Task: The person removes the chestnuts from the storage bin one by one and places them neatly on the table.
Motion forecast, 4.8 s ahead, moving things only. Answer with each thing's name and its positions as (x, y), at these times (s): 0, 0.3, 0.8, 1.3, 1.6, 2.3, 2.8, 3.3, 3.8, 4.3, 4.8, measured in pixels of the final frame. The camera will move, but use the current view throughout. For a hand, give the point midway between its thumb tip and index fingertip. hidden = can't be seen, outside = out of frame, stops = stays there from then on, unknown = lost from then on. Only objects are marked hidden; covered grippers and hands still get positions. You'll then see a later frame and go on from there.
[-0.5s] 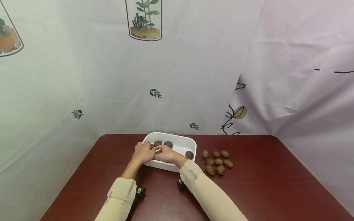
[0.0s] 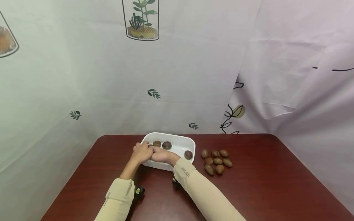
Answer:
brown chestnut: (157, 151) (158, 151) (158, 151) (175, 153) (191, 155) (228, 166) (229, 172) stops
right hand: (140, 155) (141, 155) (148, 156) (170, 155) (187, 157) (225, 168) (227, 174) (228, 170) (197, 154) (173, 147) (169, 154)

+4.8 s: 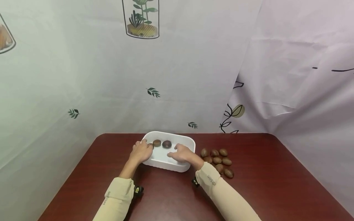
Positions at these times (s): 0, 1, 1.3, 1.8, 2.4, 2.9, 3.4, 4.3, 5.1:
brown chestnut: hidden (167, 157) (176, 155) (210, 155) (232, 168) (233, 175) (236, 170) stops
right hand: (168, 153) (159, 161) (170, 159) (205, 158) (230, 172) (231, 177) (234, 173) (228, 162) (183, 151)

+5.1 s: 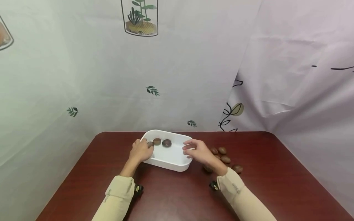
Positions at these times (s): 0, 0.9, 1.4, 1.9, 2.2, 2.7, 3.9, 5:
dark brown chestnut: (166, 143) (166, 143) (165, 143) (164, 143) (160, 144) (157, 145) hidden (167, 146)
right hand: (182, 150) (163, 147) (164, 146) (161, 147) (159, 147) (156, 146) (143, 153) (157, 151)

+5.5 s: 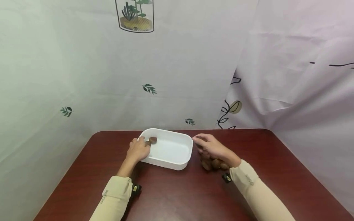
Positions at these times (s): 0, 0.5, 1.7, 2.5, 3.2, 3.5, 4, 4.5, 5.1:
dark brown chestnut: (200, 144) (229, 146) (233, 155) stops
right hand: (190, 142) (222, 146) (229, 155) (202, 138) (153, 142) (150, 139) (139, 144) (137, 147) (147, 144)

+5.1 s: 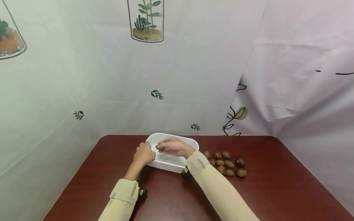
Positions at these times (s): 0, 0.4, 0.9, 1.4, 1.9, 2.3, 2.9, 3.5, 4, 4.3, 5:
brown chestnut: (160, 147) (190, 143) (226, 143) (236, 147) (235, 152) stops
brown chestnut: (156, 151) (156, 151) (156, 151) (156, 151) (156, 151) (156, 151) (156, 151) (156, 151) (162, 154) (162, 155) (176, 153)
right hand: (154, 148) (185, 144) (223, 140) (231, 146) (231, 149) (231, 152) (196, 140) (156, 153) (147, 158) (147, 159) (162, 157)

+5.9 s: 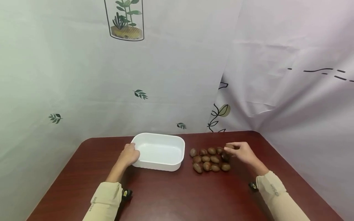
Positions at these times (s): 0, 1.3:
brown chestnut: (230, 148) (236, 158)
right hand: (223, 148) (230, 159)

